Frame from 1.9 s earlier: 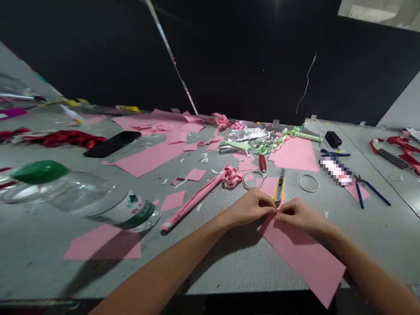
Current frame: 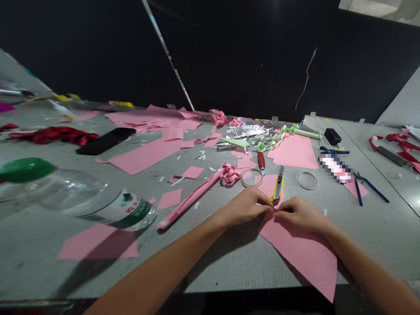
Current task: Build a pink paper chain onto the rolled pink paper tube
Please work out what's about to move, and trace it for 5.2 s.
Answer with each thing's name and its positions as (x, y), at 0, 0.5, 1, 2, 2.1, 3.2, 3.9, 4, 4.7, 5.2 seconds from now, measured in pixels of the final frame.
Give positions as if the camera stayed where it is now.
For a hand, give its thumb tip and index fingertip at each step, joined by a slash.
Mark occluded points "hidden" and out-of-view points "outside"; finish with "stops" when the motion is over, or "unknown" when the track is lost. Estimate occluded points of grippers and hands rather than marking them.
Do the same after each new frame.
rectangular pink paper strip: (302, 248) (295, 262) (295, 261) (287, 268) (290, 270) (291, 263) (298, 258) (297, 253) (276, 229) (258, 204)
left hand: (273, 211)/(276, 216) (273, 218)/(271, 221) (275, 219)/(272, 225) (273, 219)/(270, 225) (273, 215)/(274, 221) (272, 216)/(272, 220) (276, 207)/(274, 215) (274, 203)/(271, 213) (283, 183)/(273, 193) (264, 186)/(262, 191)
right hand: (276, 217)/(278, 226) (274, 215)/(273, 220) (277, 214)/(277, 221) (278, 217)/(277, 224) (278, 215)/(277, 222) (280, 215)/(277, 220) (275, 213)/(277, 218) (277, 214)/(282, 220) (274, 199)/(281, 202) (284, 187)/(286, 194)

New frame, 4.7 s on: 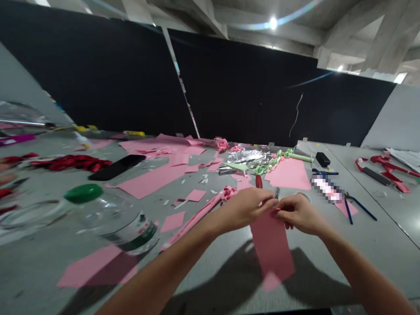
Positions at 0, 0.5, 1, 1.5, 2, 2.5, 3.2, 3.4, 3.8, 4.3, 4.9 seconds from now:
rectangular pink paper strip: (271, 245) (255, 223) (249, 230) (247, 246) (256, 256) (265, 202) (267, 193) (266, 193) (267, 188) stops
left hand: (276, 202)/(268, 212) (260, 206)/(259, 211) (261, 209)/(256, 212) (259, 224)/(253, 225) (271, 214)/(272, 222) (279, 181)/(274, 192) (266, 185)/(270, 191) (265, 184)/(268, 190) (268, 183)/(266, 188) (271, 181)/(265, 190) (259, 183)/(262, 189)
right hand: (269, 217)/(275, 220) (278, 207)/(280, 214) (279, 212)/(277, 218) (275, 224)/(285, 230) (273, 224)/(284, 222) (281, 188)/(281, 191) (279, 189)/(274, 191) (277, 187)/(275, 190) (280, 183)/(278, 190) (280, 182)/(279, 189) (273, 186)/(273, 191)

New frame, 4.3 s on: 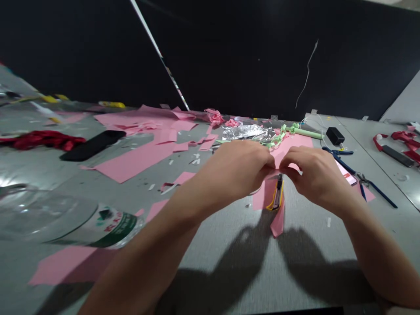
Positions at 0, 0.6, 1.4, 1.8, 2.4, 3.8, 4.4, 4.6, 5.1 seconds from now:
rectangular pink paper strip: (271, 176) (271, 175) (273, 174) (275, 171) (270, 174) (271, 174) (272, 180) (272, 182) (265, 184)
left hand: (274, 166)/(267, 177) (258, 167)/(263, 175) (262, 165)/(262, 175) (272, 163)/(275, 173) (269, 167)/(264, 172) (268, 158)/(262, 174) (274, 156)/(271, 168) (272, 160)/(273, 169) (270, 162)/(270, 175)
right hand: (287, 166)/(285, 176) (278, 172)/(278, 178) (287, 165)/(283, 173) (288, 162)/(286, 173) (280, 169)/(280, 177) (280, 163)/(286, 171) (278, 162)/(282, 172) (283, 158)/(284, 168) (285, 163)/(280, 175)

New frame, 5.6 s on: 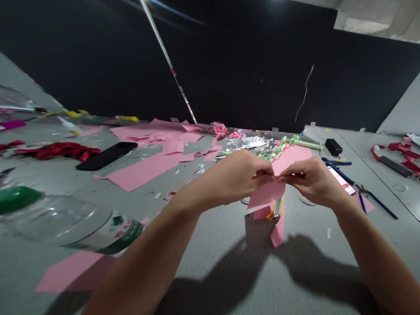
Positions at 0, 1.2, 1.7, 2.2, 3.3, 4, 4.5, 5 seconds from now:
rectangular pink paper strip: (267, 193) (266, 200) (266, 192) (270, 187) (269, 190) (274, 191) (281, 194) (273, 188)
left hand: (270, 177)/(271, 188) (274, 181)/(268, 192) (275, 178)/(267, 191) (271, 179)/(268, 191) (272, 178)/(267, 192) (260, 177)/(264, 188) (271, 176)/(273, 186) (271, 177)/(270, 190)
right hand: (281, 179)/(278, 186) (275, 186)/(282, 189) (278, 182)/(278, 191) (281, 183)/(284, 193) (279, 184)/(280, 190) (282, 182)/(278, 189) (284, 181)/(280, 186) (282, 182)/(279, 190)

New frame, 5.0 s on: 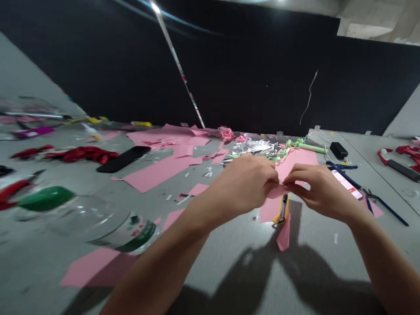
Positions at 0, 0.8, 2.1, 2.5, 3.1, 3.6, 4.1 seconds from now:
rectangular pink paper strip: (279, 191) (283, 194) (286, 198) (293, 200) (285, 188) (282, 191) (289, 197)
left hand: (277, 180)/(276, 192) (268, 180)/(270, 189) (271, 183)/(272, 189) (270, 178)/(271, 190) (264, 183)/(268, 190) (262, 183)/(265, 191) (260, 182)/(260, 197)

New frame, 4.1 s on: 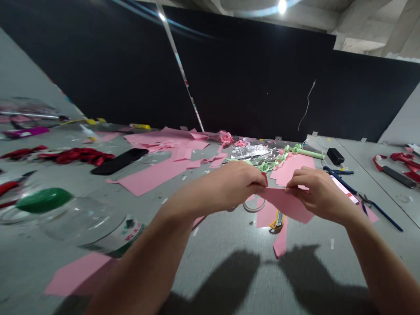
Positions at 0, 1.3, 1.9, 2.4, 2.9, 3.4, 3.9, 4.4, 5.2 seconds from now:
rectangular pink paper strip: (287, 202) (279, 198) (281, 195) (286, 198) (288, 201) (281, 194) (286, 197) (283, 197) (287, 202)
left hand: (259, 187)/(258, 202) (259, 189)/(263, 197) (270, 186)/(271, 197) (258, 189)/(264, 199) (275, 186)/(274, 199) (265, 191)/(269, 198) (266, 185)/(269, 192) (271, 187)/(273, 199) (273, 188)/(273, 200)
right hand: (291, 189)/(287, 198) (289, 194)/(287, 201) (285, 192)/(288, 197) (286, 194)/(287, 202) (284, 191)/(287, 199) (284, 196)/(286, 199) (283, 193)/(293, 200) (279, 195)/(289, 201) (282, 194)/(291, 201)

